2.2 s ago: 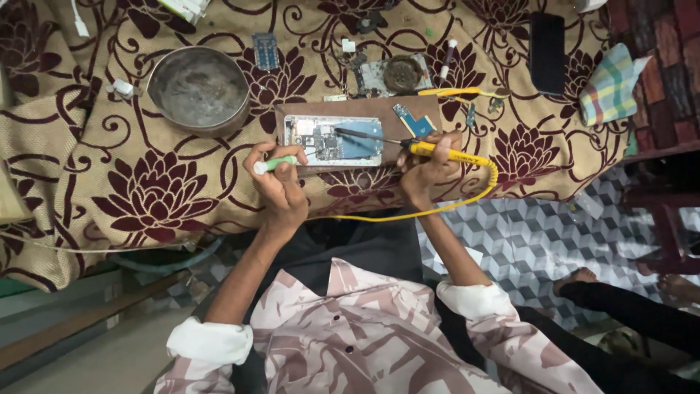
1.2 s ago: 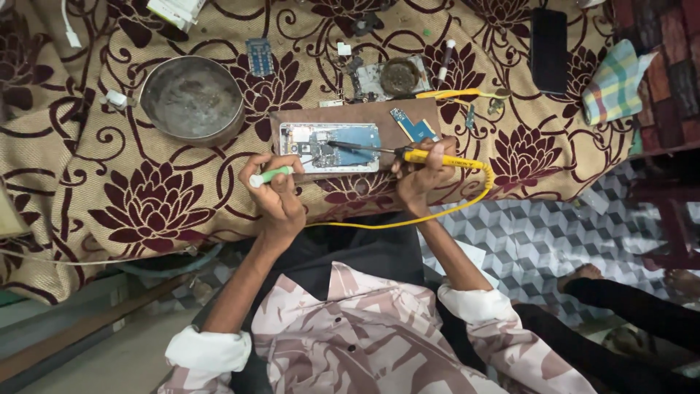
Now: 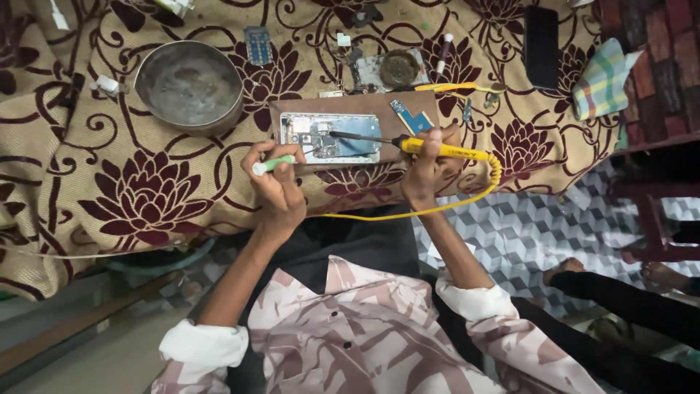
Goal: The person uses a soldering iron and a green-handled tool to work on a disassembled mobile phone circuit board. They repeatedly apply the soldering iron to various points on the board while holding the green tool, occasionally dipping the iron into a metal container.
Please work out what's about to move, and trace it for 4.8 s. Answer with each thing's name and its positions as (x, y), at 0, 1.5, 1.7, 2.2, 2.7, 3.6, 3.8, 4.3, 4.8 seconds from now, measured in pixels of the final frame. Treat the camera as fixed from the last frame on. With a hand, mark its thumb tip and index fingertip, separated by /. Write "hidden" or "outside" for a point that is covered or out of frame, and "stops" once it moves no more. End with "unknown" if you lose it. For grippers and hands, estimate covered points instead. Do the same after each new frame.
yellow soldering iron: (419, 147) (394, 120) (399, 137) (406, 151) (412, 149) (455, 89) (458, 79) (460, 76) (466, 71)
right hand: (436, 134)/(428, 140) (371, 104)/(379, 112) (385, 127)/(387, 121) (403, 134)/(406, 153) (418, 130)/(418, 146) (460, 68)/(455, 87) (459, 62)/(456, 81) (464, 58)/(457, 76) (465, 61)/(462, 73)

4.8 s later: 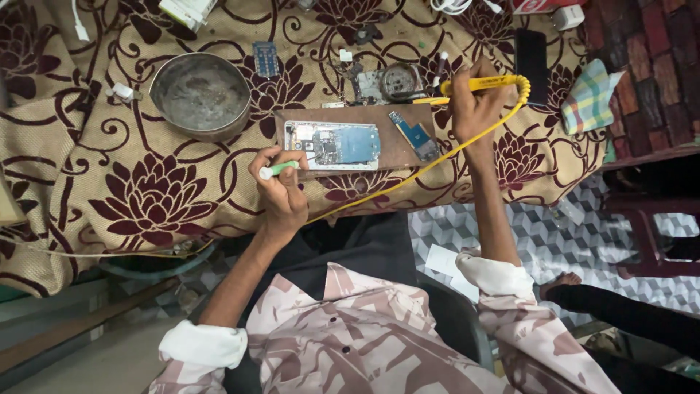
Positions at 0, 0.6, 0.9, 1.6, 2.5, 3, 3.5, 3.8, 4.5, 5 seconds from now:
yellow soldering iron: (464, 85) (488, 85) (479, 88) (470, 84) (467, 102) (449, 142) (430, 160) stops
left hand: (290, 166)/(280, 148) (291, 168)/(281, 150) (291, 168)/(280, 151) (293, 170)/(283, 152) (292, 172)/(282, 155) (290, 173)/(281, 155) (293, 174)/(282, 156) (292, 174)/(282, 156) (290, 178)/(283, 167) (296, 174)/(285, 169)
right hand: (463, 76)/(460, 87) (478, 71)/(475, 89) (481, 71)/(473, 88) (472, 65)/(464, 84) (473, 84)/(465, 99) (459, 134)/(445, 135) (442, 151)/(433, 153) stops

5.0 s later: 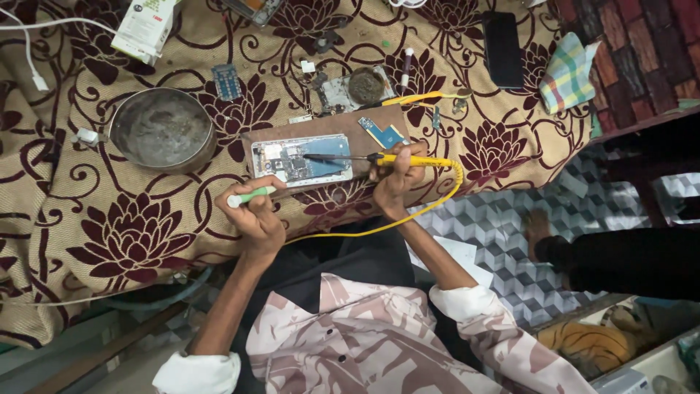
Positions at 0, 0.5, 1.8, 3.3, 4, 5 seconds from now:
yellow soldering iron: (396, 160) (395, 159) (392, 159) (356, 112) (361, 134) (379, 166)
left hand: (259, 196)/(250, 191) (252, 199)/(246, 193) (254, 201)/(245, 193) (266, 202)/(261, 195) (265, 205)/(261, 192) (269, 205)/(265, 198)
right hand: (406, 151)/(399, 155) (406, 151)/(400, 154) (402, 151)/(397, 153) (339, 108)/(354, 118) (340, 122)/(351, 137) (383, 155)/(385, 161)

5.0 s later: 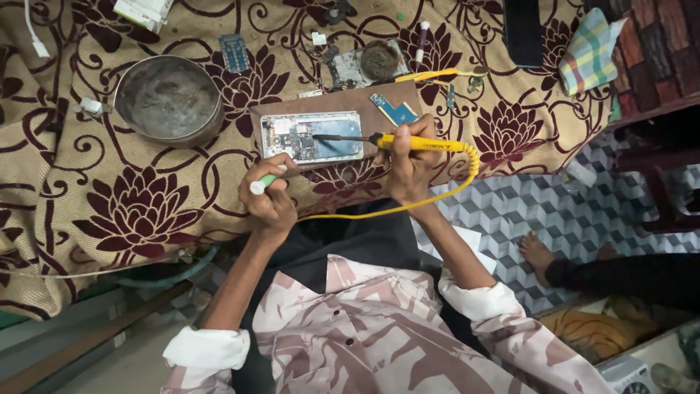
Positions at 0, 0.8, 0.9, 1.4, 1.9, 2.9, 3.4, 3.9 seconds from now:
yellow soldering iron: (398, 142) (395, 154) (396, 161) (407, 166) (450, 73) (436, 69) (429, 74) (429, 76)
green-handled screwdriver: (268, 181) (274, 182) (276, 184) (269, 180) (270, 187) (288, 147) (323, 135) (313, 128)
left hand: (282, 178)/(278, 171) (291, 179)/(280, 171) (292, 175)/(281, 171) (285, 182)/(281, 168) (278, 175)/(280, 173) (285, 147)/(300, 143) (323, 136)/(329, 135) (318, 133)/(324, 125)
right hand: (403, 129)/(404, 137) (396, 143)/(400, 151) (394, 153)/(397, 156) (406, 161)/(408, 159) (456, 60)/(448, 73) (431, 55)/(431, 70) (425, 62)/(426, 73) (424, 60)/(423, 75)

